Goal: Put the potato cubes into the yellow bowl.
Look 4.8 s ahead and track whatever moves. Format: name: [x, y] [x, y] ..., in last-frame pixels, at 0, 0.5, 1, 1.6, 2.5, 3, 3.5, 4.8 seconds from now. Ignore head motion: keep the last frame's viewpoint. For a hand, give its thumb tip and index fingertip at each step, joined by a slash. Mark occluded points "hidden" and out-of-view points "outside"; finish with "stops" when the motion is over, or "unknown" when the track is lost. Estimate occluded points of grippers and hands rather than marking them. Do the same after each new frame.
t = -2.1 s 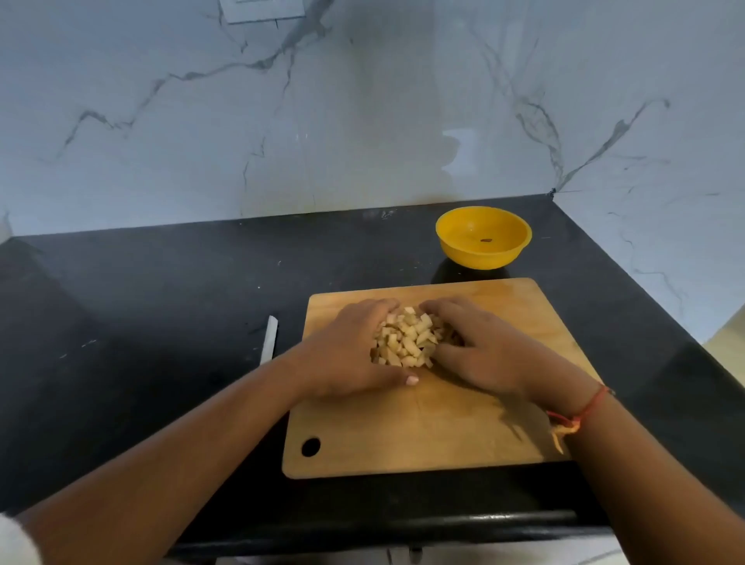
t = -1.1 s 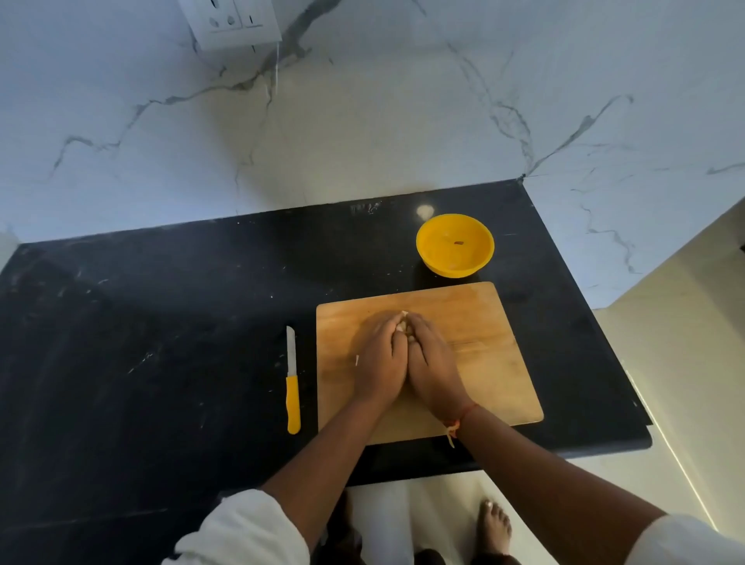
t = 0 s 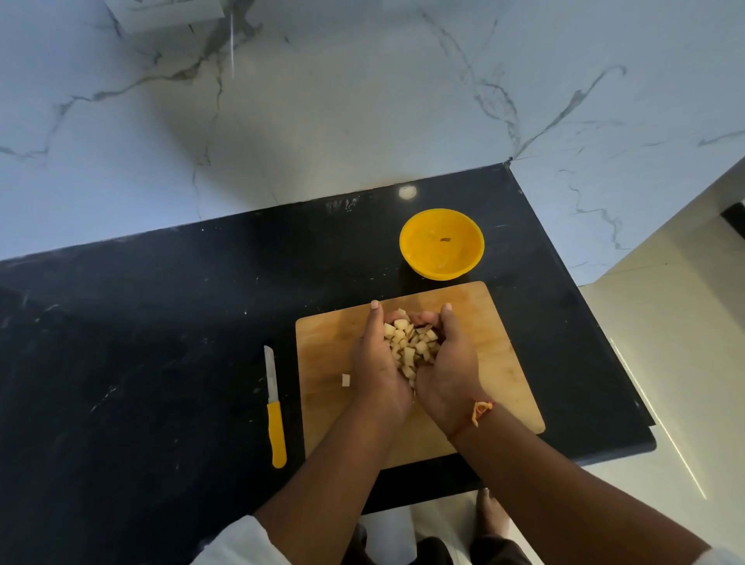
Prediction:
handful of potato cubes: [411, 344] [445, 236] [447, 244] [438, 248] stops
handful of potato cubes: hidden [399, 389] [399, 389] [399, 389] [396, 390] [385, 388] [391, 373] [402, 369]
left hand: [385, 302]/[408, 320] [424, 204]/[441, 219] [424, 193]/[441, 206] [395, 217]/[409, 219] [389, 392]/[374, 352] [376, 403]/[367, 368] [384, 399]/[372, 345] [402, 373]/[392, 345]
right hand: [443, 306]/[417, 320] [477, 209]/[453, 213] [478, 193]/[446, 208] [488, 219]/[466, 219] [402, 382]/[391, 346] [398, 398]/[392, 343] [406, 390]/[401, 340] [403, 371]/[388, 354]

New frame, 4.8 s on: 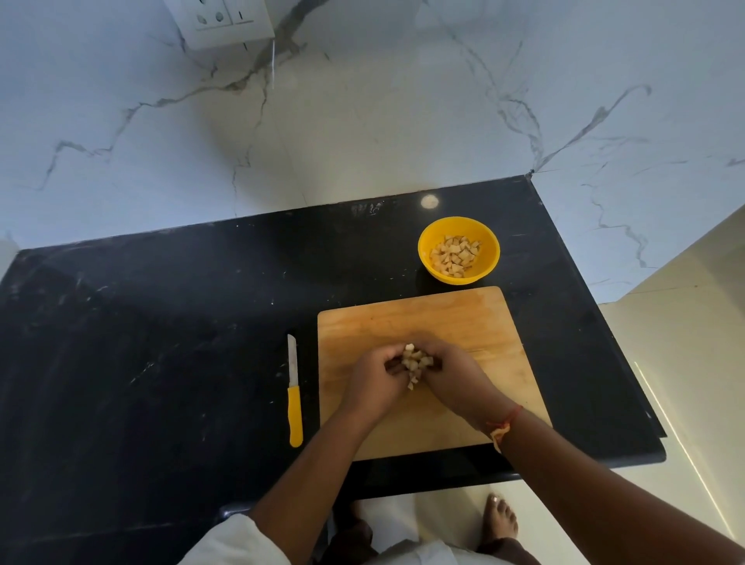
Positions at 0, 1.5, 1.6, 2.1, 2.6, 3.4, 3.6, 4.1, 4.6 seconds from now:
handful of potato cubes: [414, 363] [464, 277] [468, 259] [462, 251] hidden hidden hidden hidden hidden
left hand: [414, 367]/[407, 341] [459, 277]/[455, 269] [463, 255]/[459, 249] [450, 245]/[451, 230] [401, 326]/[411, 317] [406, 377]/[411, 358] [403, 373]/[408, 357] [405, 367]/[405, 352] [414, 367]/[414, 360]
right hand: [416, 365]/[402, 348] [458, 282]/[449, 271] [466, 259]/[455, 250] [480, 241]/[465, 233] [433, 380]/[438, 349] [409, 378]/[402, 362] [411, 374]/[399, 365] stops

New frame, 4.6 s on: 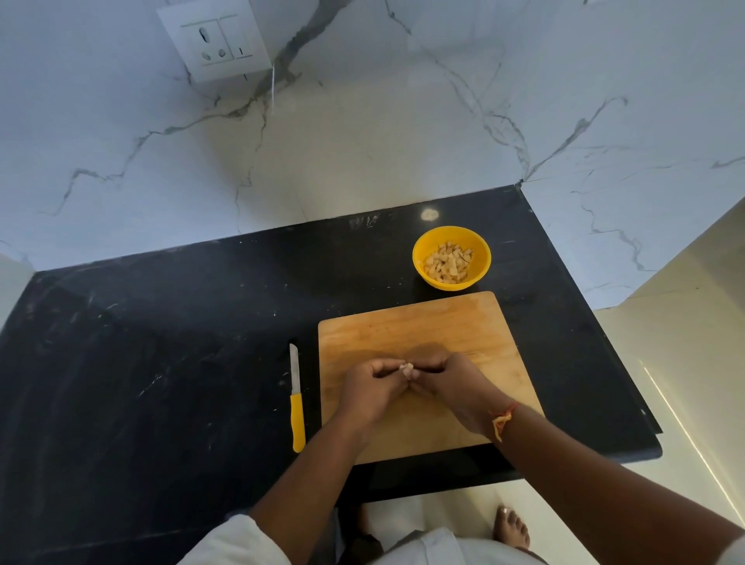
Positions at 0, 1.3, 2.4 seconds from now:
small bunch of potato cubes: [409, 372] [409, 357] [462, 264]
left hand: [411, 370]/[411, 363] [417, 348]/[416, 345] [457, 260]/[461, 257]
right hand: [409, 371]/[400, 367] [437, 338]/[427, 338] [466, 279]/[467, 267]

